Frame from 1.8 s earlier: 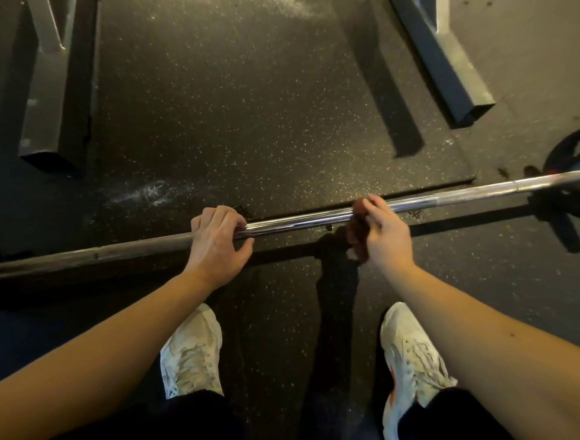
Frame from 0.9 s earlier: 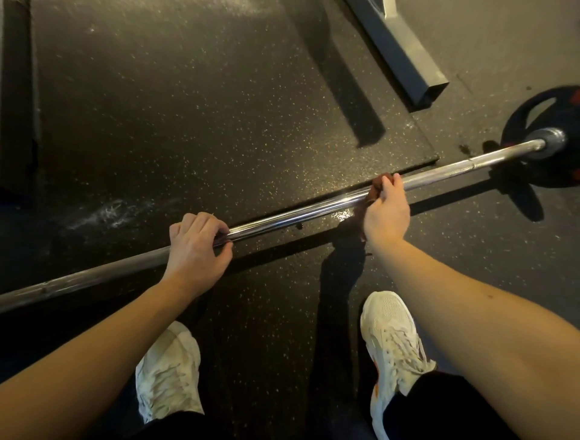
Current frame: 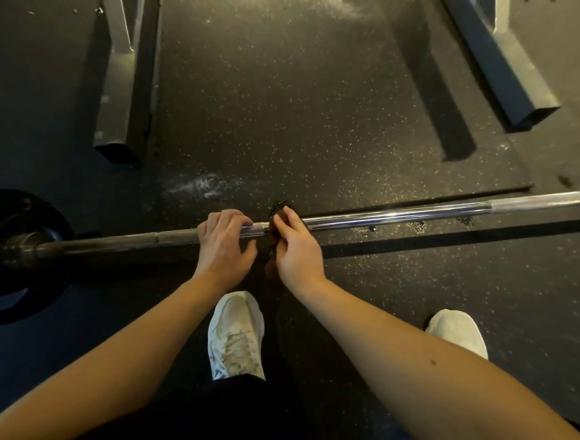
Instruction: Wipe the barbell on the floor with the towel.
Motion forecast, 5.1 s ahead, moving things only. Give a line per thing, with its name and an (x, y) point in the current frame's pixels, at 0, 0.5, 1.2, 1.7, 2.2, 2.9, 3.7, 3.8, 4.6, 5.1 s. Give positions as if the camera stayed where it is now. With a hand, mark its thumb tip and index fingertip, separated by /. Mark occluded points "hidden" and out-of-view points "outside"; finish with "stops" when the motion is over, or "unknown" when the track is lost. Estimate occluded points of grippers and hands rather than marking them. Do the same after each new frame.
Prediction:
dark brown towel: (275, 238) (298, 233) (302, 221) (285, 235) (283, 236) (459, 213) (292, 224) (273, 232) (303, 236) (309, 233)
left hand: (251, 245)/(249, 225) (262, 239)/(252, 225) (264, 228)/(254, 228) (252, 235)/(251, 225) (266, 241)/(270, 226) (308, 235)/(309, 223) (252, 241)/(251, 226) (252, 241)/(251, 224) (260, 239)/(255, 228) (263, 229)/(256, 230)
right hand: (281, 239)/(277, 217) (297, 239)/(296, 213) (298, 233)/(302, 201) (296, 245)/(287, 220) (294, 245)/(291, 218) (472, 223)/(468, 202) (283, 241)/(286, 214) (271, 244)/(271, 217) (309, 243)/(305, 219) (314, 239)/(314, 214)

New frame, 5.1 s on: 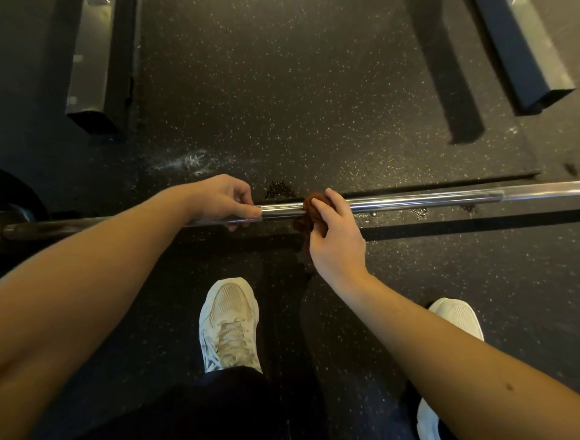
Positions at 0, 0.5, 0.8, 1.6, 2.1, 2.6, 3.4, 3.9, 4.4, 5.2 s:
dark brown towel: (311, 218) (318, 221) (409, 202) (461, 199) (290, 208) (222, 228) (152, 274) outside (30, 271) (175, 280)
left hand: (261, 212)/(253, 213) (271, 216)/(273, 205) (294, 217)/(296, 206) (324, 216)/(331, 207) (242, 222)/(247, 214) (205, 212)/(208, 169) (118, 242)/(112, 200) outside outside (161, 257)/(157, 256)
right hand: (316, 225)/(317, 197) (338, 230)/(327, 201) (412, 220)/(417, 193) (465, 215)/(467, 186) (283, 228)/(285, 195) (227, 212)/(233, 164) (167, 210)/(142, 210) outside/(34, 315) (92, 240)/(86, 225) (169, 278)/(189, 259)

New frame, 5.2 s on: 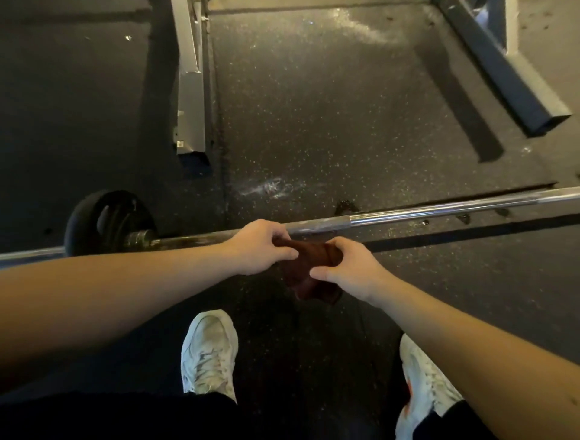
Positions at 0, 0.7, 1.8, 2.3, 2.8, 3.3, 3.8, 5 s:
dark brown towel: (310, 269) (343, 223) (342, 217) (304, 228) (322, 221) (333, 220) (337, 218) (297, 229)
left hand: (299, 251)/(294, 250) (278, 236)/(275, 216) (275, 233)/(270, 224) (273, 236)/(270, 223) (275, 233)/(269, 224) (277, 232)/(271, 223) (274, 233)/(272, 224) (271, 232)/(269, 222)
right hand: (308, 266)/(315, 253) (333, 225)/(341, 210) (341, 219)/(343, 206) (313, 230)/(313, 212) (325, 222)/(324, 209) (330, 222)/(330, 208) (341, 220)/(341, 207) (299, 232)/(295, 221)

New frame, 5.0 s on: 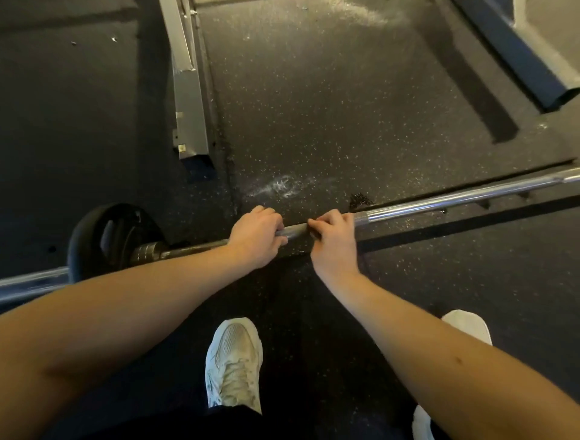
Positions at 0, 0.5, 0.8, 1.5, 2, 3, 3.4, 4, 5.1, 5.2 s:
dark brown towel: (314, 231) (326, 233) (349, 226) (310, 244) (314, 241) (307, 229) (328, 224) (316, 227) (344, 222) (344, 220)
left hand: (287, 236)/(284, 226) (292, 237)/(282, 226) (295, 235)/(285, 224) (291, 236)/(281, 227) (291, 234)/(282, 224) (290, 235)/(282, 224) (286, 233)/(283, 215) (262, 240)/(254, 230) stops
right hand: (317, 234)/(312, 223) (324, 234)/(323, 223) (350, 227)/(350, 215) (318, 239)/(315, 227) (316, 243)/(313, 231) (310, 231)/(306, 220) (328, 220)/(324, 211) (316, 224)/(313, 215) (347, 220)/(347, 211) (344, 220)/(346, 210)

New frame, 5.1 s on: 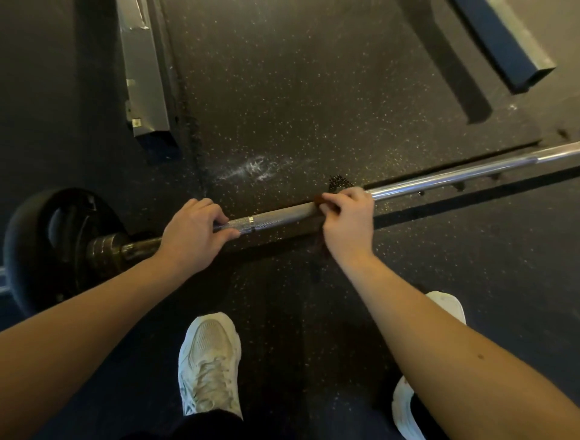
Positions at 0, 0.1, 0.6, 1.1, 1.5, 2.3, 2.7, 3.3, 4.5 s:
dark brown towel: (324, 207) (324, 205) (316, 217) (306, 217) (262, 223) (305, 228) (314, 223) (334, 215) (342, 207)
left hand: (237, 229)/(227, 219) (235, 229)/(226, 220) (237, 228)/(226, 219) (234, 228)/(225, 220) (232, 228)/(222, 217) (250, 232)/(237, 222) (249, 227)/(241, 226) (247, 232)/(236, 216) (247, 235)/(233, 222)
right hand: (327, 205)/(327, 194) (325, 204)/(326, 194) (317, 214)/(317, 203) (308, 208)/(309, 199) (263, 223)/(260, 208) (308, 212)/(310, 200) (320, 203)/(324, 191) (336, 209)/(335, 196) (340, 210)/(343, 198)

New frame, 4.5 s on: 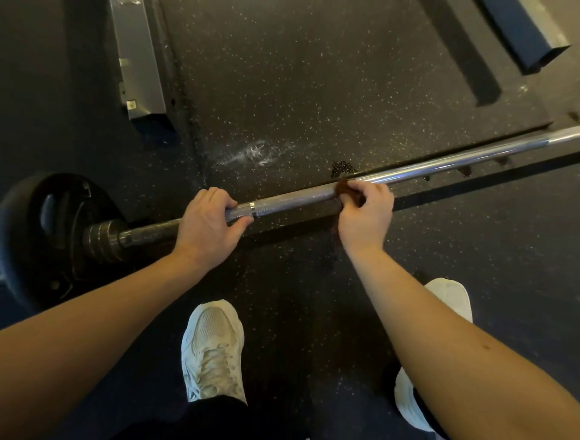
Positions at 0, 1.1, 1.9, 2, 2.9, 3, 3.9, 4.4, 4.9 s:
dark brown towel: (347, 192) (314, 220) (335, 209) (343, 188) (257, 209) (300, 204) (327, 193) (352, 189) (311, 207)
left hand: (249, 221)/(235, 208) (252, 225)/(236, 206) (249, 210)/(241, 216) (249, 208)/(241, 216) (244, 220)/(234, 208) stops
right hand: (345, 195)/(348, 183) (321, 203)/(324, 192) (344, 188)/(350, 176) (340, 188)/(346, 175) (274, 214)/(268, 207) (306, 208)/(301, 201) (318, 196)/(314, 183) (356, 191)/(355, 177) (326, 196)/(321, 184)

